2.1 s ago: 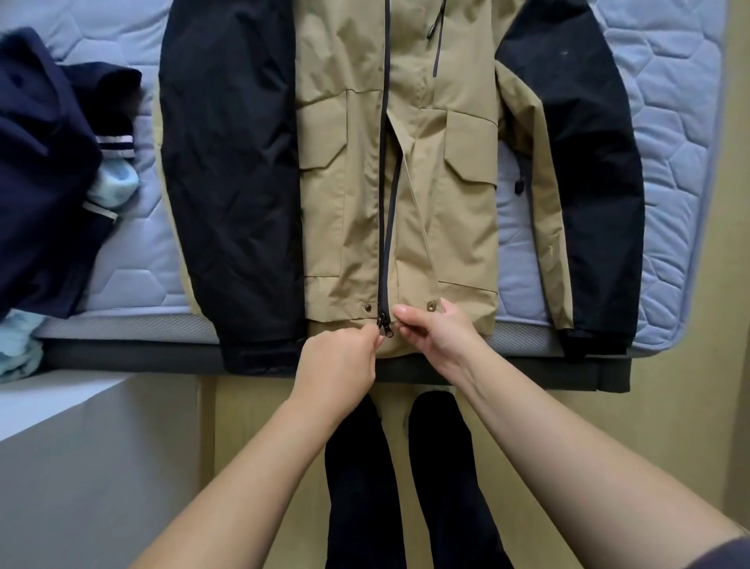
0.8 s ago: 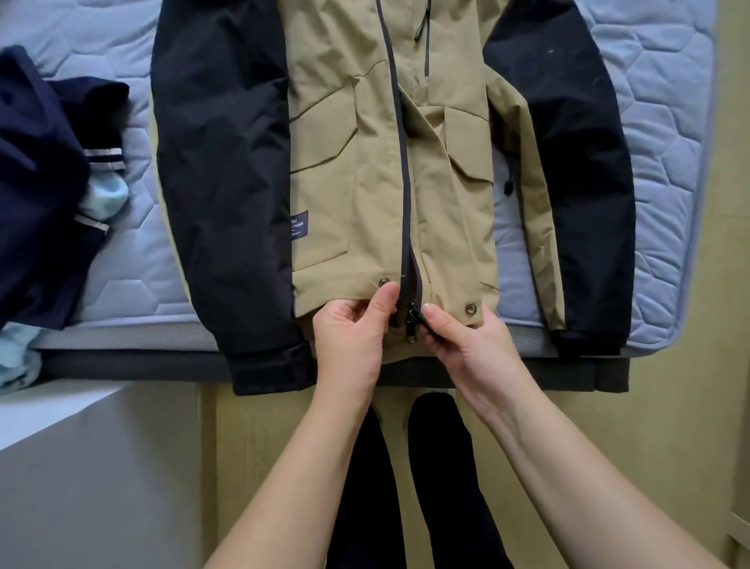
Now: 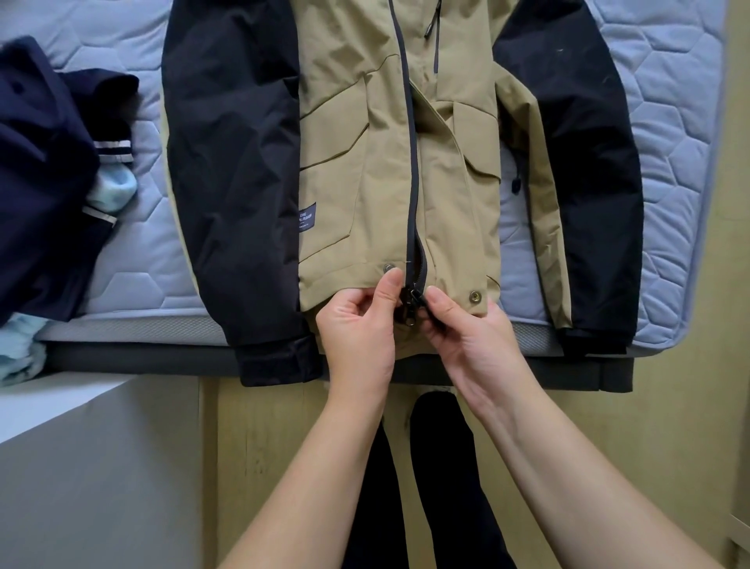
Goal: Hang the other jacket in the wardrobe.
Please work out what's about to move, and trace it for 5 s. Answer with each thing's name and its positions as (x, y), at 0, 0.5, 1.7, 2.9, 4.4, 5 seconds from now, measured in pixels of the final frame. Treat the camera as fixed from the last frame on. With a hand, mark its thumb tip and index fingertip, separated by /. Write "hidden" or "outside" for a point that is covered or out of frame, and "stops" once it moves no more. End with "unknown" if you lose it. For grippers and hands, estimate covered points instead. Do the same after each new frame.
tan and black jacket: (402, 152) (403, 158) (380, 127) (398, 104) (404, 120) (396, 119)
left hand: (394, 268)/(400, 300) (400, 278)/(402, 302) (384, 300)/(358, 338) (371, 281)/(363, 289) (429, 151)/(416, 140) (419, 179)/(397, 184)
right hand: (425, 291)/(426, 269) (424, 281)/(441, 262) (417, 255)/(415, 259) (456, 82)/(444, 97) (451, 76)/(435, 108) (457, 90)/(472, 81)

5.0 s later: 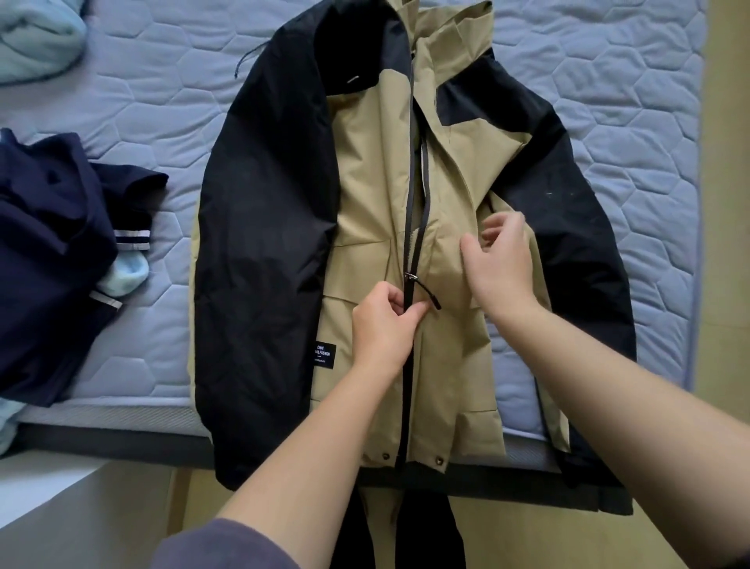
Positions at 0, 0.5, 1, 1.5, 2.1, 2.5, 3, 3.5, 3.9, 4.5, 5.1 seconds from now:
tan and black jacket: (408, 246) (406, 242) (406, 246) (413, 248) (410, 250) (414, 255) (399, 271) (427, 270) (465, 313) (451, 345) hidden
left hand: (425, 300)/(405, 307) (414, 301)/(398, 309) (392, 318)/(375, 335) (424, 191)/(412, 202) (425, 190)/(412, 190) (438, 218)/(424, 226) (431, 273)/(415, 280) (423, 164)/(403, 163) (387, 181)/(401, 155) (265, 183)/(247, 172) unknown
right hand: (466, 230)/(480, 221) (428, 271)/(435, 275) (480, 138)/(471, 156) (477, 133)/(470, 149) (449, 86)/(449, 101) (416, 143)/(442, 144) (439, 186)/(451, 187) (480, 171)/(459, 186) (569, 250)/(530, 265) (661, 197)/(580, 237) unknown

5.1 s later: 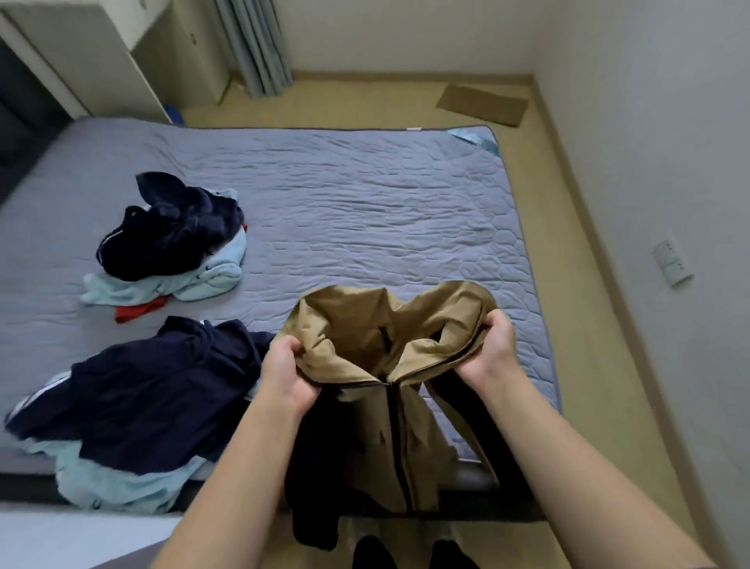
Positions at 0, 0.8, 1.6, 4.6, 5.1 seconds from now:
tan and black jacket: (393, 405) outside hidden hidden hidden
right hand: (476, 316)/(447, 304) (381, 471)/(358, 517) unknown

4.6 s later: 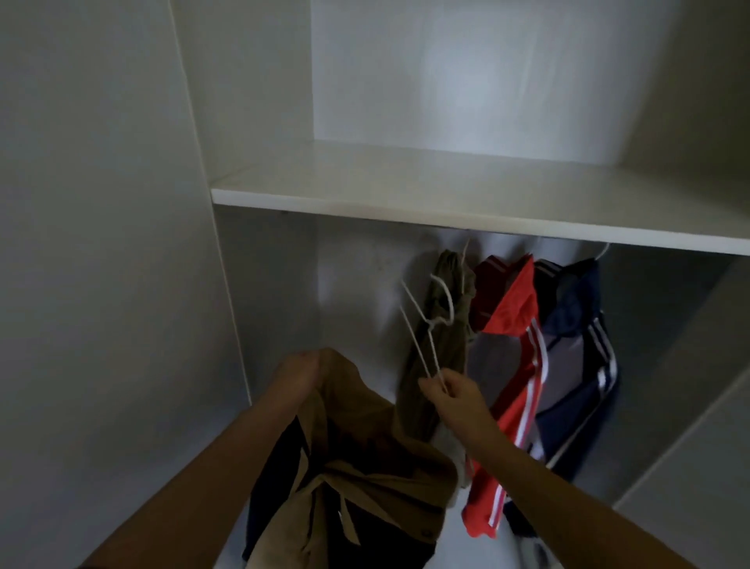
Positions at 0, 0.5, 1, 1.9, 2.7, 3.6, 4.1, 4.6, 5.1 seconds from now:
tan and black jacket: hidden hidden outside outside (434, 420) (396, 336) (408, 346) (408, 352) (401, 356)
white wire hanger: (430, 328) (581, 430) (568, 549) (562, 433) (455, 328) (403, 249) (407, 261) stops
right hand: (422, 380)/(439, 396) (615, 412)/(603, 465) (598, 554)/outside (541, 407)/(568, 462) (470, 344)/(476, 359) (409, 253)/(411, 264) (452, 272)/(453, 267) (414, 340)/(410, 340) (385, 375)/(384, 347)

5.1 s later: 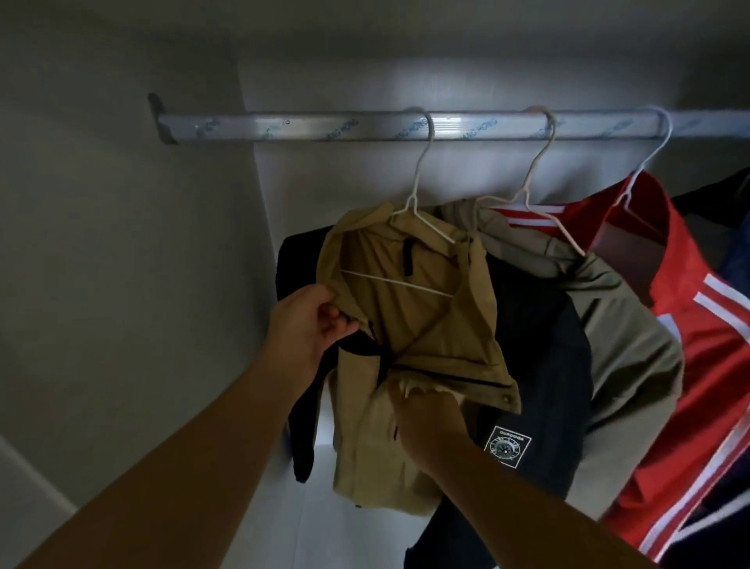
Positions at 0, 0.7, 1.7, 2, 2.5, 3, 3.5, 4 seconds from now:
tan and black jacket: (428, 387) (444, 395) (455, 395) (445, 395) (439, 396) (445, 378) (439, 381) (439, 371)
left hand: (337, 295)/(334, 306) (331, 286)/(329, 299) (395, 388)/(389, 410) (391, 393)/(386, 404) (385, 386)/(385, 397) (489, 270)/(453, 242) (447, 238)/(446, 255) (369, 211)/(359, 196)
right hand: (400, 419)/(392, 369) (394, 383)/(393, 386) (408, 384)/(400, 401) (417, 321)/(406, 339) (426, 274)/(416, 301) (496, 265)/(473, 234) (462, 243)/(452, 236) (445, 186)/(453, 191)

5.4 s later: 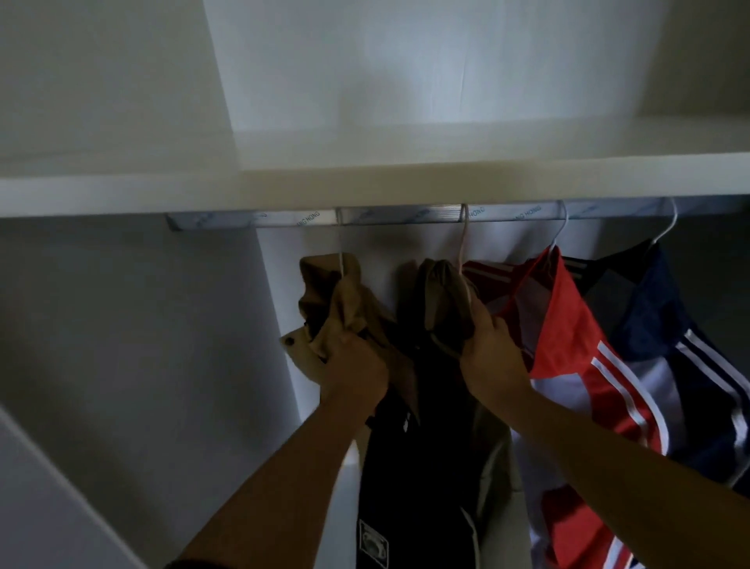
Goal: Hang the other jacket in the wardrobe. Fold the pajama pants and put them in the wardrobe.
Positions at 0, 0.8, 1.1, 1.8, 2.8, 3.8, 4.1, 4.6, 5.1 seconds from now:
tan and black jacket: (393, 428) (287, 412) (287, 412) (287, 412) (287, 412) hidden hidden hidden hidden
white wire hanger: (342, 267) (274, 255) (274, 255) (274, 255) hidden hidden hidden hidden hidden
olive gray jacket: (463, 405) (432, 418) (449, 424) (486, 440) outside hidden hidden hidden hidden
red jacket with white stripes: (580, 411) (541, 412) (539, 422) (539, 443) (539, 443) hidden hidden hidden hidden
navy and gray jacket with white stripes: (674, 381) (674, 381) (674, 381) (693, 453) outside hidden hidden hidden hidden
left hand: (365, 355)/(346, 334) (488, 372)/(430, 339) unknown
right hand: (474, 339)/(473, 282) (572, 364)/(574, 342) (572, 351)/(574, 338) (709, 397)/(698, 397) unknown

